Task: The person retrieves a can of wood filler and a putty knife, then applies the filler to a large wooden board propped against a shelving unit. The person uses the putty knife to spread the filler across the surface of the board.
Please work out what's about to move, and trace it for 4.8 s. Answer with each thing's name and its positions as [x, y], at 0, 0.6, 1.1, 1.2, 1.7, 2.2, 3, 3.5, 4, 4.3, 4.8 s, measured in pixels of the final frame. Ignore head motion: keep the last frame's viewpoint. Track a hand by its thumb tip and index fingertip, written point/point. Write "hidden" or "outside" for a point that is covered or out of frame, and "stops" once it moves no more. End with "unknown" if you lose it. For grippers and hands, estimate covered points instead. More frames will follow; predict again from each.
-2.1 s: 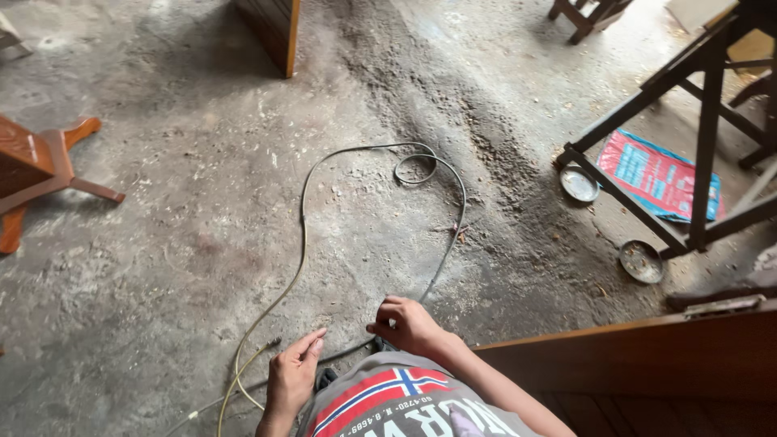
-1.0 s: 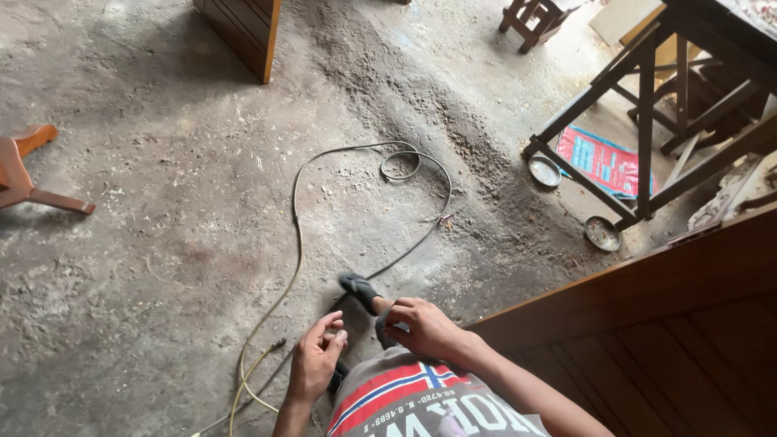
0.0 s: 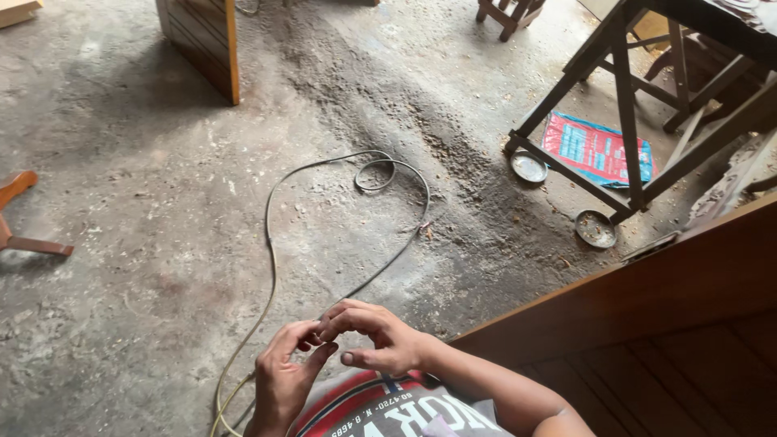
left hand: [331, 346]/[318, 323] [392, 279]/[384, 287] [420, 292]/[419, 268] [406, 286]/[410, 273] [356, 280]/[359, 264] [374, 303]/[369, 284] [379, 283]/[373, 264] [390, 281]/[382, 289] [378, 286]/[380, 282] [373, 290]/[378, 290] [418, 276]/[411, 257]
right hand: [345, 360]/[327, 339] [461, 277]/[429, 258] [451, 292]/[423, 283] [449, 297]/[423, 287] [451, 291]/[426, 285] [429, 280]/[419, 280] [433, 265]/[426, 268] [427, 266]/[420, 270] [418, 272]/[411, 275] [417, 273]/[412, 276] [428, 261]/[423, 265]

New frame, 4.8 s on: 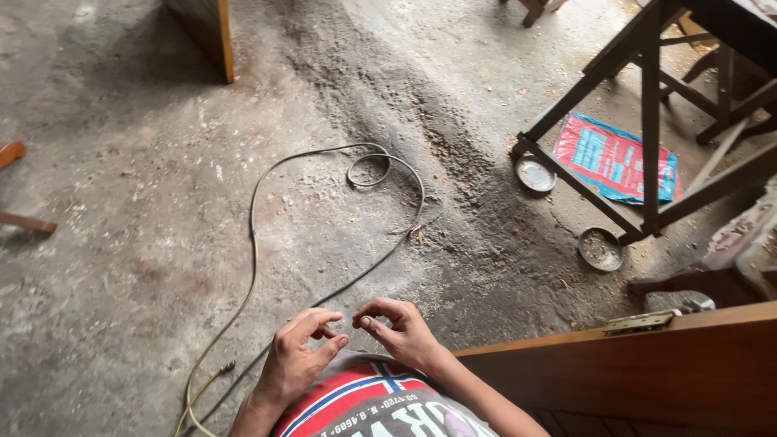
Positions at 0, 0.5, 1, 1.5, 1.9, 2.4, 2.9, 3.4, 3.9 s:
left hand: [343, 340]/[339, 316] [310, 264]/[308, 269] [253, 170]/[256, 160] [320, 99]/[323, 95] outside outside outside outside outside
right hand: [359, 321]/[356, 322] [349, 258]/[346, 261] [313, 152]/[315, 148] [365, 91]/[371, 88] [446, 7]/[450, 3] outside outside outside outside

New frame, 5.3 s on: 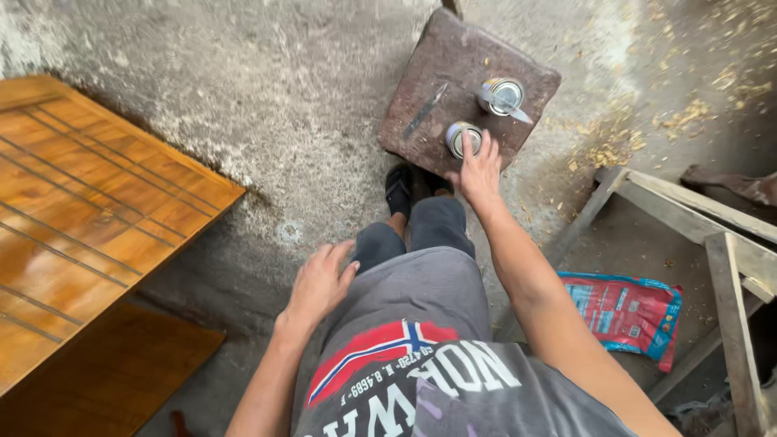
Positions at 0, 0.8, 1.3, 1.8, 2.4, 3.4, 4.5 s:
small yellow-labelled tin can: [463, 140] [463, 140] [463, 140] [460, 143] [328, 293] outside outside
small tin can with yellow and white label: [500, 97] [500, 97] [500, 97] [494, 94] [445, 165] outside outside
flat dark knife with shiny pointed tip: [424, 112] [424, 112] [434, 122] [445, 145] hidden outside outside
flat grey pointed putty knife: [504, 106] [491, 105] [509, 106] [529, 113] [460, 142] outside outside
left hand: [356, 265]/[351, 241] [428, 131]/[418, 117] [431, 138]/[424, 119] [468, 159]/[443, 122] [337, 302]/[300, 309] outside outside
right hand: [451, 176]/[467, 132] [484, 123]/[496, 96] [510, 101]/[514, 83] [479, 105]/[516, 71] [445, 183]/[452, 140] outside outside

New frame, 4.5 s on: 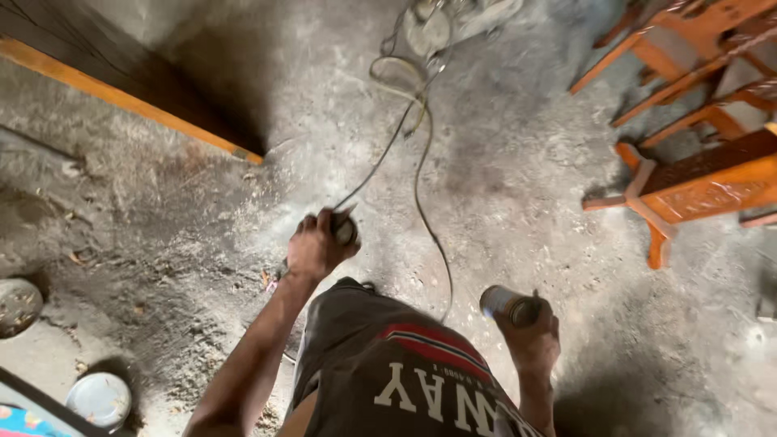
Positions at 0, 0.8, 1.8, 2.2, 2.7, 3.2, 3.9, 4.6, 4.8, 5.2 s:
small yellow-labelled tin can: [342, 231] outside outside outside outside outside outside outside outside outside
small tin can with yellow and white label: [510, 307] outside outside outside outside outside outside outside outside outside
flat dark knife with shiny pointed tip: [330, 225] outside outside outside outside outside outside outside outside outside
flat grey pointed putty knife: [535, 303] outside outside outside outside outside outside outside outside outside
left hand: [357, 252]/[331, 221] outside outside outside outside outside outside outside outside outside
right hand: [497, 323]/[535, 306] outside outside outside outside outside outside outside outside outside

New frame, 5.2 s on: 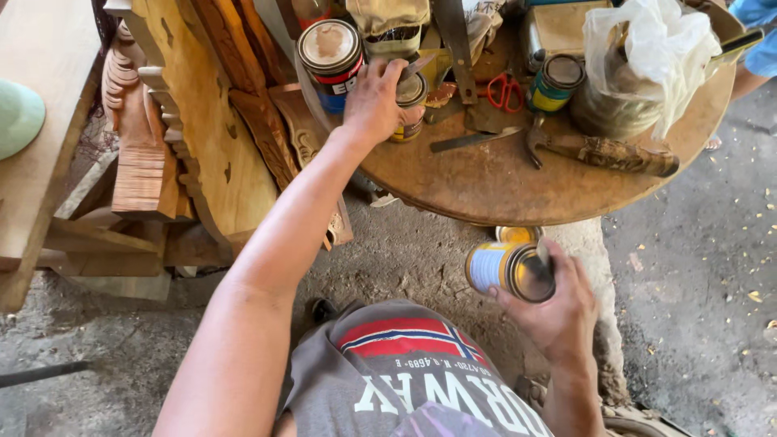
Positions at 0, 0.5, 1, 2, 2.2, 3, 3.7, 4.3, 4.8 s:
small tin can with yellow and white label: [510, 271] [514, 177] [507, 156] stops
flat dark knife with shiny pointed tip: [398, 74] [480, 139] [450, 141] [450, 141] [450, 141] [437, 151] [366, 196] [444, 195] [439, 190]
flat grey pointed putty knife: [544, 255] [539, 139] [575, 208] [587, 221] [478, 216] [393, 198] [380, 208] [419, 199] [421, 203]
left hand: [424, 115]/[404, 56] [461, 147]/[486, 110] [513, 200]/[509, 119] [525, 188]/[509, 131] [477, 215]/[485, 207] [389, 188]/[397, 193] [379, 199]/[382, 198] [412, 181]/[410, 185] [409, 184]/[411, 188]
right hand: [497, 290]/[547, 242] [492, 194]/[538, 137] [569, 195]/[566, 175] [571, 259]/[587, 230] [491, 253]/[493, 229] [415, 200]/[427, 157] [384, 188]/[362, 179] [409, 187]/[397, 175] [403, 178]/[395, 167]

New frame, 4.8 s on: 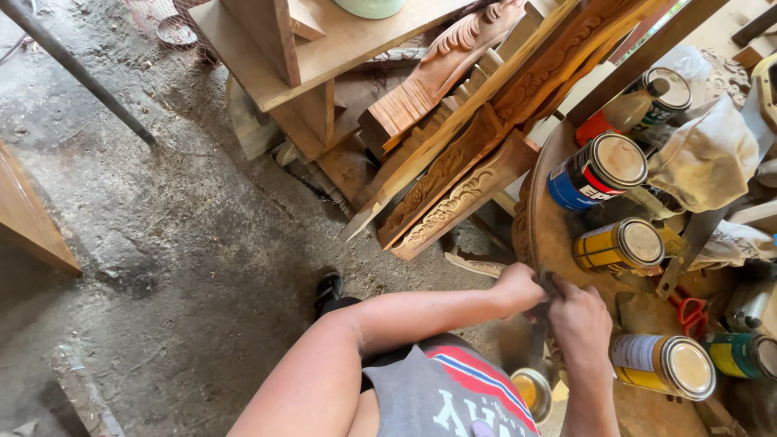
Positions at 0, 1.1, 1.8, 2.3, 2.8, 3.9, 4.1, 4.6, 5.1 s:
flat dark knife with shiny pointed tip: [580, 330] [581, 322] [582, 319] [588, 325] [590, 305] [588, 314] [583, 313] [584, 310] [598, 351]
flat grey pointed putty knife: [540, 317] [542, 315] [540, 316] [538, 313] [542, 305] [539, 313] [539, 311] [537, 292] [543, 319]
left hand: [548, 296]/[543, 298] [547, 293]/[546, 294] [547, 294]/[549, 296] [547, 293]/[545, 294] [543, 291]/[545, 294] [546, 290]/[545, 294] [546, 289]/[546, 294] [543, 293]/[531, 284] [553, 309]/[546, 314]
right hand: [558, 291]/[554, 275] [555, 280]/[553, 268] [559, 291]/[554, 271] [564, 291]/[553, 274] [560, 288]/[557, 282] [556, 288]/[550, 269] [560, 282]/[552, 267] [577, 304]/[575, 296] [570, 316]/[567, 302]

